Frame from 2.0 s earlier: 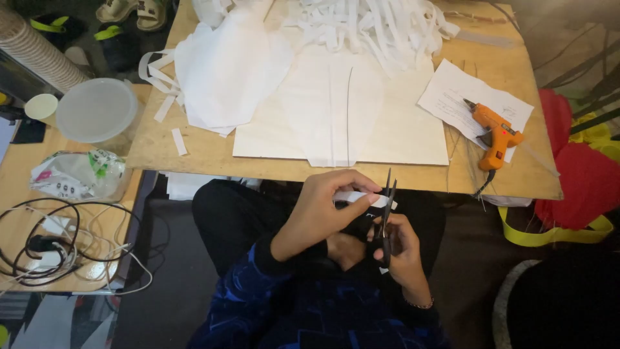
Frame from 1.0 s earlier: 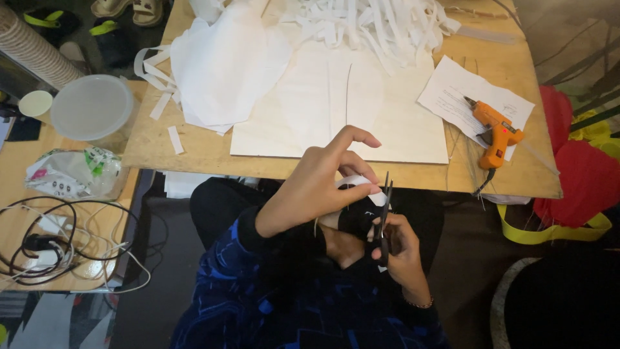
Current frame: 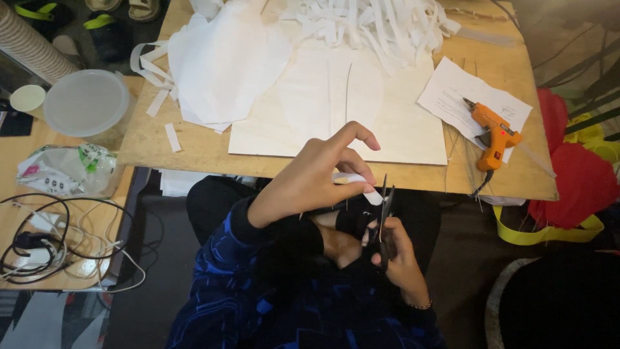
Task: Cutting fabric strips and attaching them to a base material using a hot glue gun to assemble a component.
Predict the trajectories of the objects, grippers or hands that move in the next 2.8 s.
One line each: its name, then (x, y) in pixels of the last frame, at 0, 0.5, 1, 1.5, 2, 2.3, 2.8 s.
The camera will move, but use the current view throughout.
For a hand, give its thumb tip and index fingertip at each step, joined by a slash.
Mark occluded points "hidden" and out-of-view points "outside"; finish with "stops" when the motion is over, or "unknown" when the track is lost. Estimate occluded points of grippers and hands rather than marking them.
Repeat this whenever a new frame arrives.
black-handled scissors: (383, 221) (382, 222) (385, 220) (433, 155) (417, 126) (415, 125) (410, 122)
white fabric strip: (346, 178) (353, 187) (353, 187) (339, 191) (323, 197) (321, 191) (324, 184)
left hand: (373, 189)/(372, 155) (377, 199)/(381, 168) (376, 199)/(379, 167) (354, 198)/(344, 176) (334, 201)/(321, 185) (331, 193)/(325, 178) (328, 189)/(327, 176)
right hand: (375, 259)/(372, 227) (376, 259)/(375, 228) (377, 256)/(383, 226) (425, 170)/(440, 162) (416, 140)/(422, 131) (417, 141)/(422, 132) (412, 143)/(418, 128)

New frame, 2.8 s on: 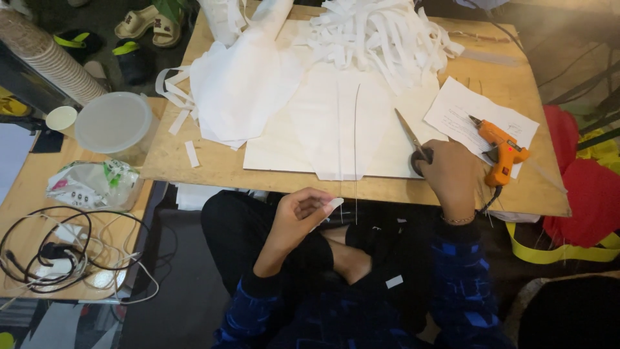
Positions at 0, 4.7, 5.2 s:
white fabric strip: (332, 205) (318, 202) (320, 203)
left hand: (336, 209)/(335, 197) (317, 195)/(313, 195) (320, 197)/(316, 195)

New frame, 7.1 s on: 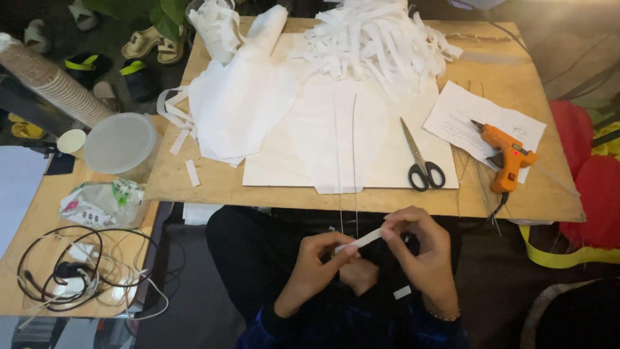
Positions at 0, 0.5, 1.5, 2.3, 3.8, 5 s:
white fabric strip: (361, 241) (373, 232) (362, 226) hidden (260, 140) (260, 140)
orange hot glue gun: (508, 150) (508, 150) (508, 150) (501, 146) (532, 122) (406, 90)
left hand: (358, 247)/(360, 251) (329, 244)/(330, 246) (314, 261)/(308, 229) (293, 104)/(283, 91) (379, 157)/(380, 133) (355, 142)/(356, 123)
right hand: (384, 228)/(387, 221) (435, 213)/(446, 210) (433, 232)/(444, 225) (489, 158)/(515, 168) (531, 138)/(531, 139) (415, 96)/(410, 106)

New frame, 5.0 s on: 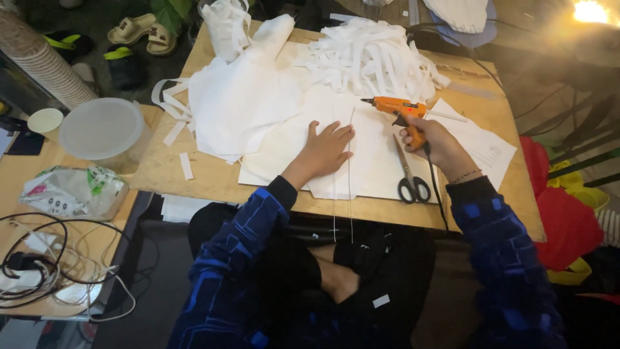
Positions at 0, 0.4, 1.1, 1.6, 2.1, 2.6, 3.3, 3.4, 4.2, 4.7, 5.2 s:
orange hot glue gun: (401, 110) (390, 111) (390, 112) (392, 112) (394, 112) (392, 105) (391, 104) (390, 102) (384, 100) (382, 99) (380, 93)
right hand: (409, 115)/(404, 124) (396, 113)/(393, 123) (394, 113)/(391, 124) (396, 113)/(392, 126) (398, 116)/(394, 133) (393, 116)/(404, 118) (390, 118)/(405, 115) (388, 117)/(404, 114) (381, 117)/(398, 110) (381, 118)/(396, 110) (379, 113)/(394, 101)

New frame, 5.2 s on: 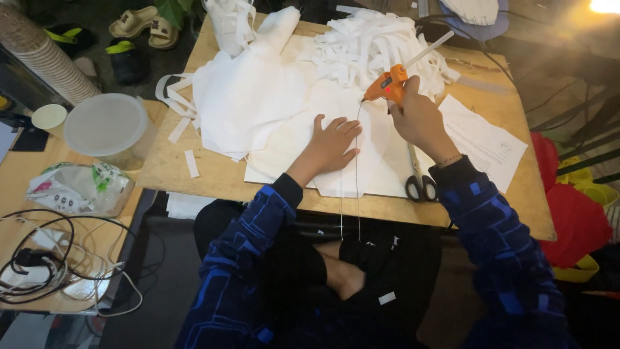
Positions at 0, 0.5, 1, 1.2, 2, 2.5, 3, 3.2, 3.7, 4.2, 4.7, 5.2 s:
orange hot glue gun: (389, 86) (385, 86) (390, 82) (388, 86) (383, 84) (388, 85) (398, 83) (400, 85) (400, 85) (398, 86) (396, 88) (403, 84)
right hand: (389, 106)/(404, 94) (384, 104)/(399, 93) (390, 103)/(405, 88) (389, 105)/(403, 94) (383, 102)/(399, 92) (386, 105)/(402, 94) (399, 101)/(416, 93) (405, 101)/(419, 95) (404, 101)/(418, 97) (401, 101)/(416, 97) (400, 103)/(414, 99) (405, 100)/(420, 96)

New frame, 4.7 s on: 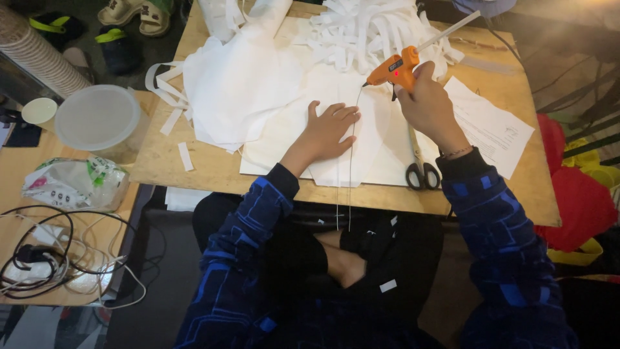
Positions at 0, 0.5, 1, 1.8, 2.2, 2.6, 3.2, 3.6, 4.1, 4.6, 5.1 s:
orange hot glue gun: (396, 71) (403, 67) (437, 55) (524, 139) (513, 139) (505, 133) (505, 129) (504, 137) (491, 139) (492, 142) (484, 149)
left hand: (353, 136)/(357, 116) (353, 136)/(357, 116) (354, 136)/(358, 116) (358, 138)/(363, 117) (360, 139)/(363, 116) (360, 140)/(363, 115) (359, 141)/(362, 116) (359, 141)/(362, 116) (358, 142)/(362, 117) (357, 139)/(362, 114) (254, 144)/(256, 133)
right hand: (400, 87)/(415, 82) (406, 83)/(422, 78) (445, 68)/(444, 74) (520, 154)/(528, 167) (512, 149)/(519, 164) (503, 146)/(510, 158) (504, 145)/(512, 156) (501, 154)/(509, 166) (488, 154)/(495, 163) (481, 144)/(526, 157) (434, 173)/(452, 176)

